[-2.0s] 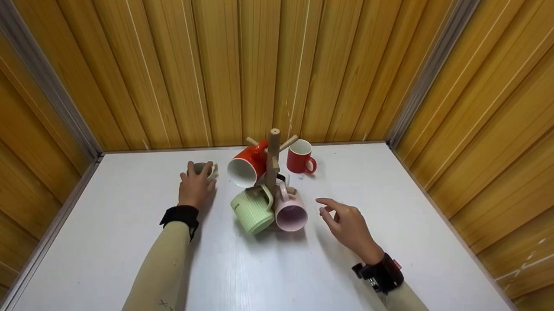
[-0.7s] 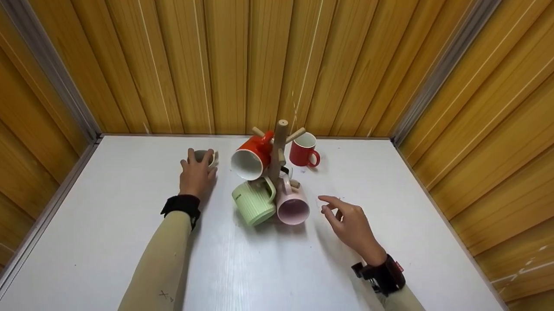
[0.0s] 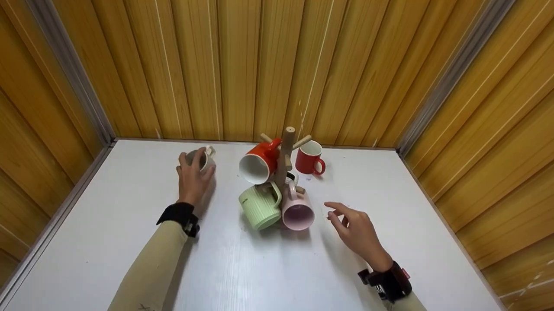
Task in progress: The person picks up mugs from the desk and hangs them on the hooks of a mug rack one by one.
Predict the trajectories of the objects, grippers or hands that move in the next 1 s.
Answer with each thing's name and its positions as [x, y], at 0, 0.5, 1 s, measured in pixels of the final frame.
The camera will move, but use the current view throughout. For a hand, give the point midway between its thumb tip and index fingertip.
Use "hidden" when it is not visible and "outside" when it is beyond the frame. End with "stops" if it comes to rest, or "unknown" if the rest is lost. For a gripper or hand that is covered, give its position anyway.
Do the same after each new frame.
left hand: [214, 160] [197, 146] [205, 156]
right hand: [331, 213] [326, 211] [320, 202]

